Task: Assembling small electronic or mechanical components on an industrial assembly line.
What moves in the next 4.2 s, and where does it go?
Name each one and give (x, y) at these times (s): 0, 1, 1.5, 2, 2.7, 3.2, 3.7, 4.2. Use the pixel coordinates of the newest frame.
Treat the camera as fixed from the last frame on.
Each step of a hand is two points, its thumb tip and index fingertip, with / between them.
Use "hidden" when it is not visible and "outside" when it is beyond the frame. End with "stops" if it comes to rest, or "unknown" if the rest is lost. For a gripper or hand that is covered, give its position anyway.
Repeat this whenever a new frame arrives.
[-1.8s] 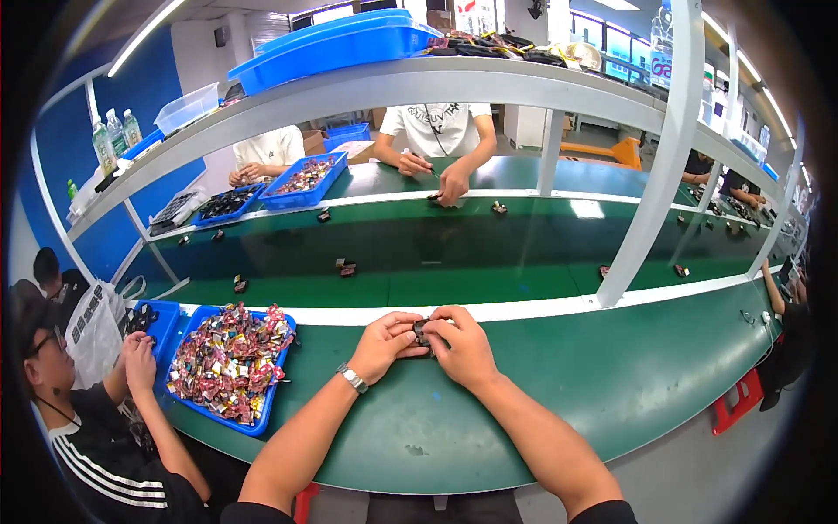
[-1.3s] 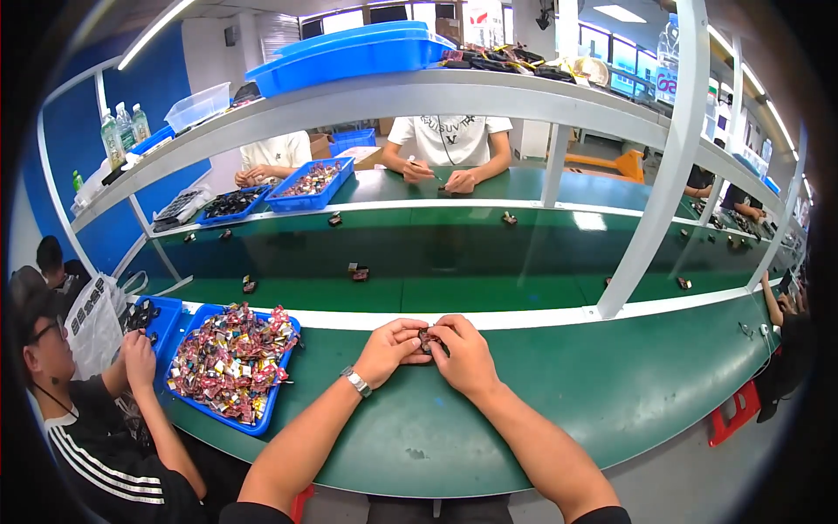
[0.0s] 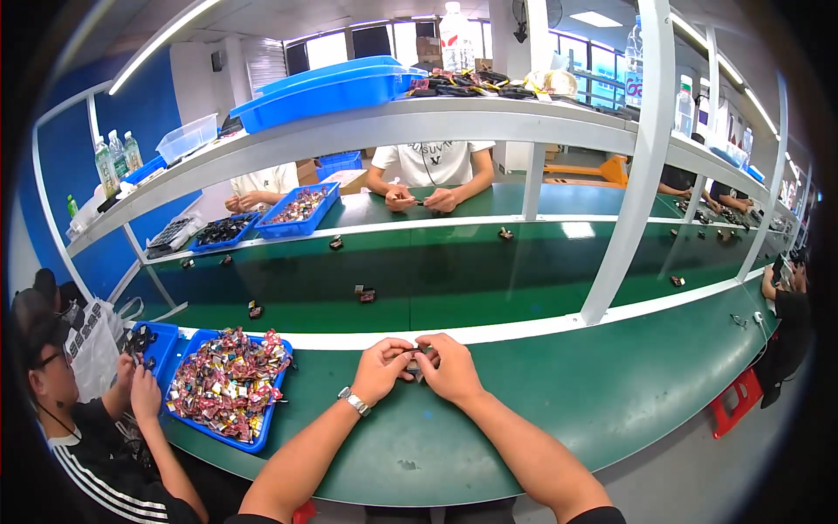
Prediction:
small black housing with red circuit board: (415, 363) (487, 323) stops
small black housing with red circuit board: (365, 295) (365, 295) (396, 320) (289, 484) (346, 410) (369, 399) (377, 401) (383, 406)
left hand: (408, 354)/(410, 347) (390, 309)/(368, 305) (401, 312)/(384, 302) (405, 363)/(410, 336) (410, 365)/(420, 348) (412, 368)/(420, 352) stops
right hand: (417, 356)/(419, 345) (445, 352)/(441, 342) (451, 342)/(448, 334) (417, 365)/(418, 347) (426, 372)/(425, 364) (427, 377)/(425, 372) (425, 377)/(424, 373) (421, 374)/(419, 368)

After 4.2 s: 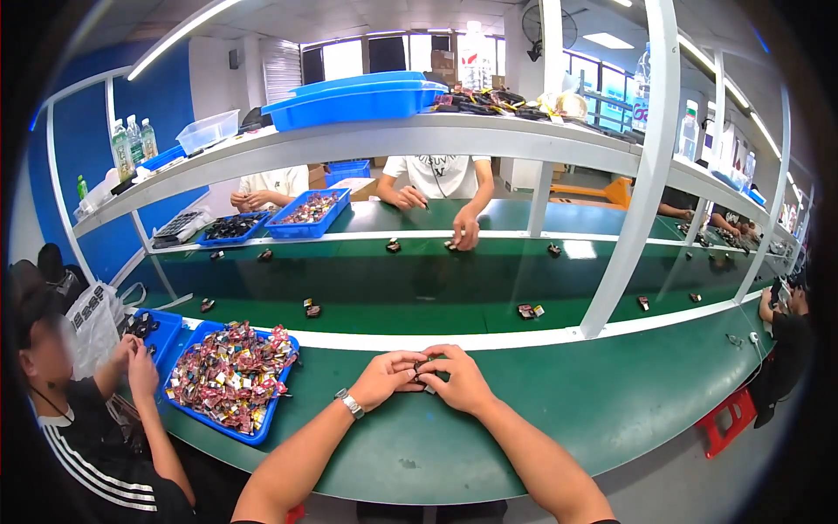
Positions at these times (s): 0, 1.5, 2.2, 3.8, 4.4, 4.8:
small black housing with red circuit board: (420, 373) (418, 364) (418, 365) (421, 374) (443, 357) (462, 339)
left hand: (413, 372)/(424, 360) (409, 365)/(417, 354) (410, 363)/(418, 353) (417, 369)/(421, 358) (398, 353)/(399, 348) (393, 349)/(396, 345)
right hand: (424, 377)/(422, 372) (423, 372)/(418, 365) (425, 368)/(424, 360) (426, 364)/(426, 355) (451, 346)/(451, 341) (453, 308)/(458, 301)

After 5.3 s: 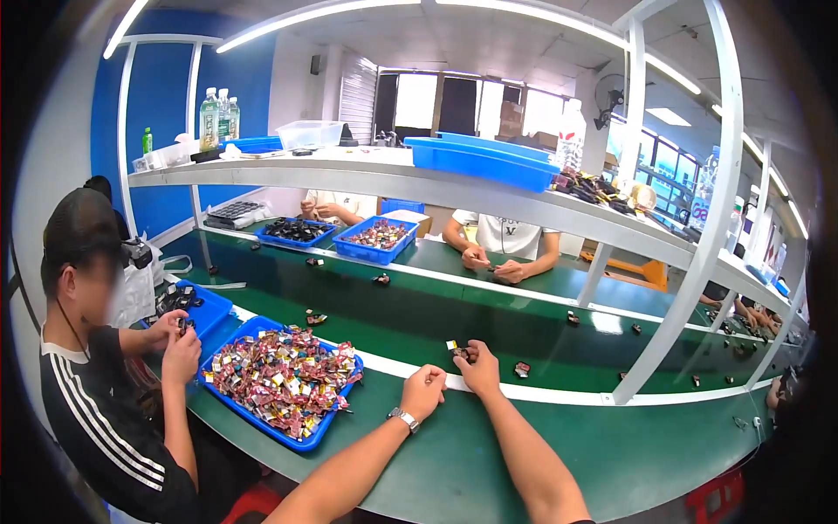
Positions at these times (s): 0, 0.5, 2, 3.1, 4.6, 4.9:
small black housing with red circuit board: (463, 352) (481, 408) (493, 405) (490, 403) (496, 399) (495, 396)
left hand: (444, 374)/(444, 377) (459, 396)/(469, 394) (464, 409)/(473, 396) (460, 403)/(468, 393) (462, 401)/(465, 392) (464, 398)/(466, 388)
right hand: (457, 360)/(472, 345) (478, 415)/(475, 388) (473, 417)/(475, 413) (471, 409)/(469, 403) stops

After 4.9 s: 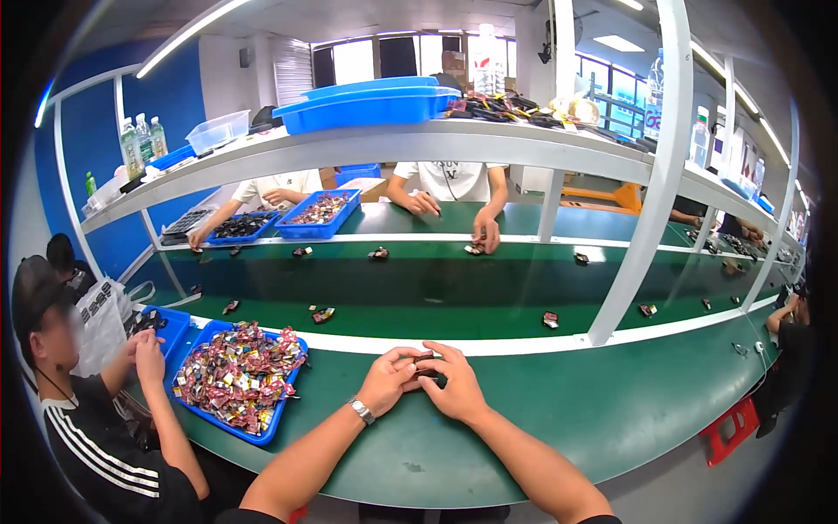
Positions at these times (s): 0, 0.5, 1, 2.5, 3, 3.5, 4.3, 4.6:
small black housing with red circuit board: (423, 365) (420, 367) (421, 368) (423, 375) (422, 377) (469, 348) (474, 331) (474, 331)
left hand: (415, 366)/(417, 355) (415, 365)/(418, 353) (414, 366)/(419, 355) (416, 365)/(417, 358) (416, 370)/(417, 359) (400, 358)/(402, 352) (414, 365)/(418, 365) (412, 359)/(414, 357)
right hand: (422, 379)/(420, 364) (430, 370)/(428, 362) (426, 374)/(426, 363) (430, 367)/(430, 353) (426, 368)/(426, 358) (472, 339)/(478, 337) (610, 153)/(616, 147) (526, 224)/(532, 226)

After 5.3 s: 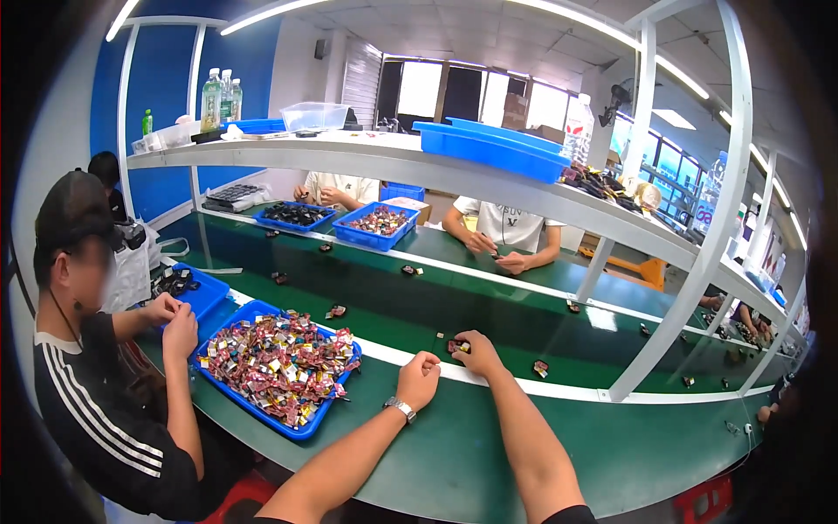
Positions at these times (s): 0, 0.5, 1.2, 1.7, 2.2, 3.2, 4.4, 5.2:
small black housing with red circuit board: (458, 346) (484, 390) (479, 394) (481, 399) (482, 401) (482, 394) (479, 393) (476, 390)
left hand: (437, 367)/(435, 363) (463, 382)/(470, 370) (460, 388)/(467, 382) (461, 391)/(469, 385) (463, 400)/(472, 387) (460, 393)/(466, 385) (458, 389)/(465, 380) (457, 388)/(463, 379)
right hand: (454, 355)/(457, 338) (471, 397)/(482, 378) (473, 399)/(473, 387) (473, 403)/(474, 397) (471, 404)/(472, 400) (467, 400)/(464, 393) (471, 396)/(472, 389) (471, 399)/(471, 390)

